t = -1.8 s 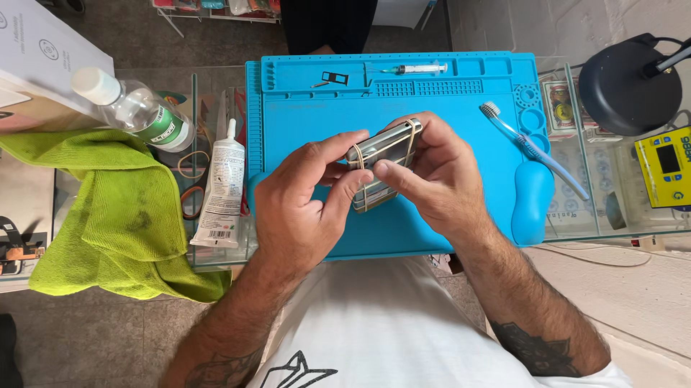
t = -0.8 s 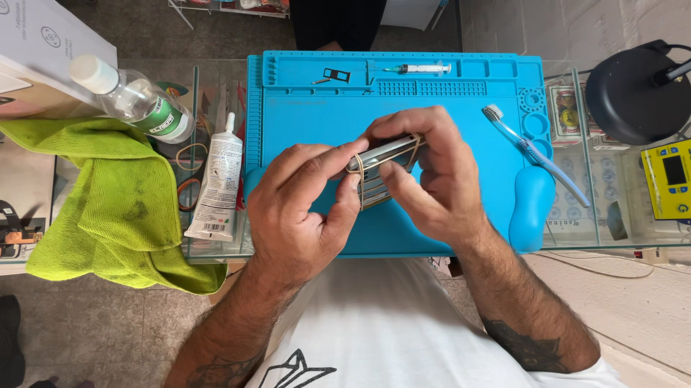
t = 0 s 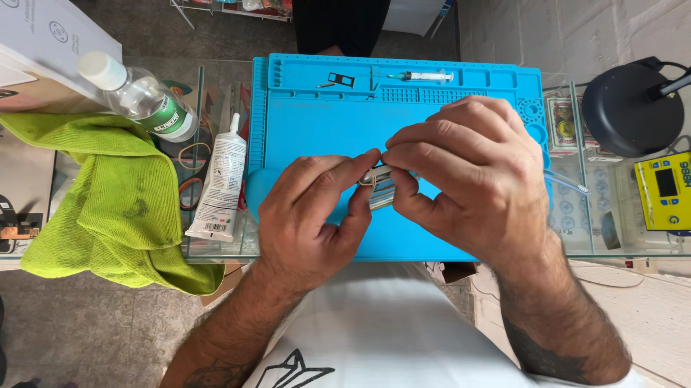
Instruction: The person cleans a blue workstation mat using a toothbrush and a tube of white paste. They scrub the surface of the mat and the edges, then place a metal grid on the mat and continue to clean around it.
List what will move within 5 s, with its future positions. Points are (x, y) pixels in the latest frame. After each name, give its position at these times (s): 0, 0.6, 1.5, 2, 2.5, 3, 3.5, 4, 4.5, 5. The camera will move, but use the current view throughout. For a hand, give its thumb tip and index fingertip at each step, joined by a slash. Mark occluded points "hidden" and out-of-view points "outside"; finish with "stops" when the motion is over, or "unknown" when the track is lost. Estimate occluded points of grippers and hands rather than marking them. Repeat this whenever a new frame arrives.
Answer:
smartphone wrapped in rubber bands: (382, 183) (364, 190) (390, 179) (398, 178) (401, 177) (395, 171) (346, 180) (335, 196) (578, 230) (680, 247)
blue toothbrush: (551, 177) (551, 177) (551, 177) (551, 177) (551, 177) (551, 177) (551, 177) (551, 177) (551, 177) (597, 176)
left hand: (363, 182)/(372, 155) (363, 181)/(370, 156) (360, 185)/(371, 156) (360, 185)/(368, 156) (358, 186)/(368, 155) (356, 189)/(360, 157) (301, 196)/(295, 167) (293, 206)/(287, 191) (368, 217)/(372, 203) (525, 183)/(552, 153)
right hand: (397, 151)/(391, 162) (382, 147)/(405, 168) (394, 172)/(395, 150) (385, 181)/(393, 153) (373, 182)/(395, 150) (413, 198)/(442, 103) (398, 207)/(348, 197) (395, 226)/(322, 203) (534, 273)/(577, 209) (622, 260)/(677, 248)

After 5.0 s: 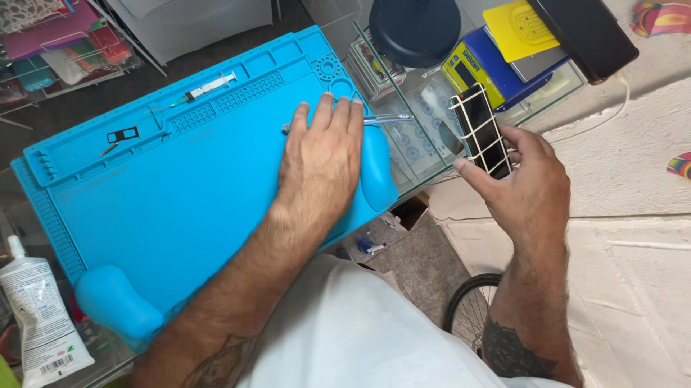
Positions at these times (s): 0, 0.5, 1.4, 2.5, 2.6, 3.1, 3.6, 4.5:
smartphone wrapped in rubber bands: (482, 134) (422, 108) (412, 119) stops
blue toothbrush: (351, 122) (302, 203) (304, 241) (376, 67) (392, 105) (392, 118) (410, 178) (419, 203)
left hand: (351, 139)/(358, 100) (279, 204)/(293, 192) (283, 262)/(296, 238) (303, 273)/(294, 251) stops
right hand: (460, 164)/(497, 128) (401, 136)/(448, 99) (315, 264)/(299, 217) (381, 60)/(358, 61) (393, 102)/(373, 108) (399, 119)/(371, 116) (421, 172)/(387, 180) (434, 197)/(394, 202)

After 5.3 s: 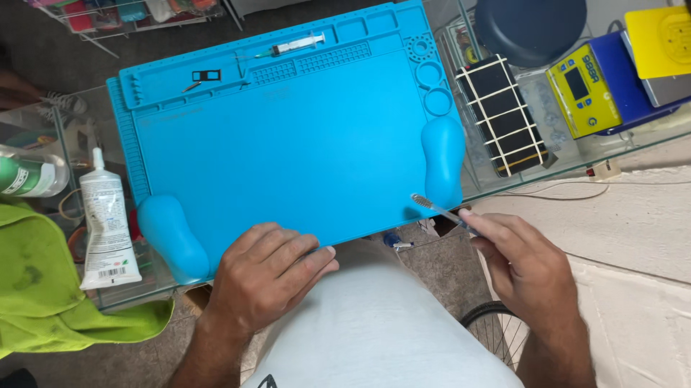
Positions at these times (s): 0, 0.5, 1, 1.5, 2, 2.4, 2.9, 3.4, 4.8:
blue toothbrush: (466, 224) (450, 224) (343, 260) (376, 134) (313, 267) (330, 298) (370, 168) (345, 226) (278, 116)
left hand: (338, 262)/(329, 254) (241, 283)/(227, 284) (207, 238)/(211, 220) (190, 250)/(211, 228) (185, 241)/(211, 218) (195, 238)/(209, 218) (192, 241)/(207, 217) (186, 243)/(204, 215) (185, 248)/(193, 216)
right hand: (477, 241)/(464, 215) (466, 241)/(449, 216) (369, 271)/(321, 256) (387, 145)/(373, 119) (327, 278)/(297, 256) (366, 303)/(312, 291) (402, 194)/(365, 155) (376, 234)/(330, 224) (289, 122)/(259, 104)

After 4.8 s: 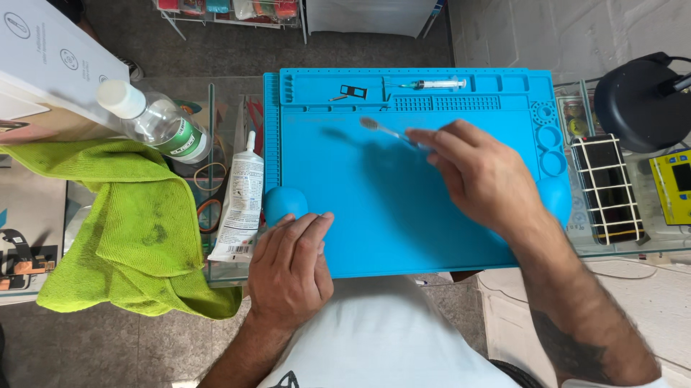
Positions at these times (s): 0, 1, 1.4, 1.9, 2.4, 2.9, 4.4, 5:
blue toothbrush: (425, 147) (398, 156) (428, 116) (397, 126) (403, 119) (395, 115) (372, 105) (351, 106)
left hand: (320, 244)/(329, 216) (325, 244)/(334, 219) (328, 243)/(336, 219) (329, 243)/(336, 220) (327, 242)/(336, 220) (330, 243)/(337, 220) (332, 242)/(337, 220) (340, 247)/(339, 227)
right hand: (435, 154)/(411, 132) (403, 162)/(376, 151) (438, 120)/(414, 105) (405, 133)/(381, 118) (410, 123)/(389, 108) (407, 120)/(379, 105) (382, 108)/(358, 97) (362, 107)/(339, 95)

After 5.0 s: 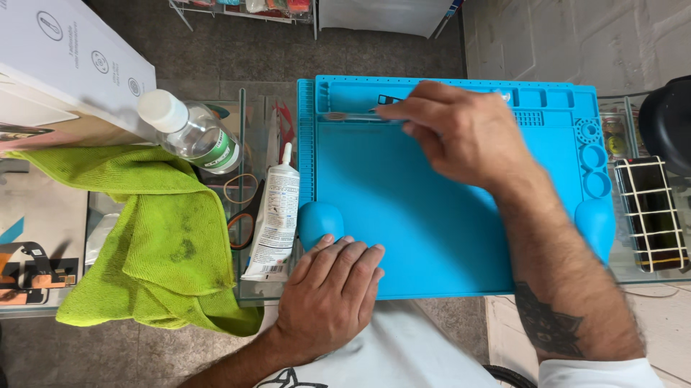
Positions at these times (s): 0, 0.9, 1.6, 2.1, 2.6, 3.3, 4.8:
blue toothbrush: (395, 119) (394, 124) (360, 150) (359, 133) (354, 140) (367, 117) (401, 177)
left hand: (382, 271)/(381, 249) (385, 271)/(379, 249) (295, 237)/(305, 220) (283, 237)/(290, 213) (319, 235)/(294, 212) stops
right hand: (408, 120)/(383, 107) (406, 131)/(380, 114) (373, 156)/(346, 143) (381, 135)/(345, 126) (365, 149)/(340, 133) (380, 117)/(357, 108) (411, 181)/(380, 177)

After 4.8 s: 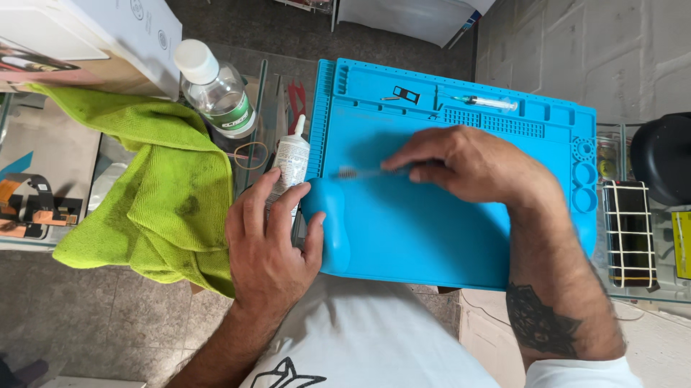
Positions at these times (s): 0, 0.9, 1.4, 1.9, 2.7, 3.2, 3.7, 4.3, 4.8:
blue toothbrush: (406, 169) (420, 247) (440, 213) (419, 327) (413, 326) (419, 285) (422, 297) (544, 310) (552, 347)
left hand: (320, 210)/(304, 185) (322, 215)/(303, 187) (324, 215)/(304, 190) (324, 215)/(306, 188) (326, 215)/(308, 189) (324, 218)/(306, 191) (323, 243)/(307, 211) (271, 321)/(258, 342) outside
right hand: (414, 174)/(385, 167) (433, 255)/(399, 236) (449, 227)/(426, 201) (436, 316)/(402, 320) (432, 304)/(399, 290) (440, 286)/(417, 264) (436, 309)/(419, 294) (550, 325)/(549, 303) (553, 352)/(557, 338)

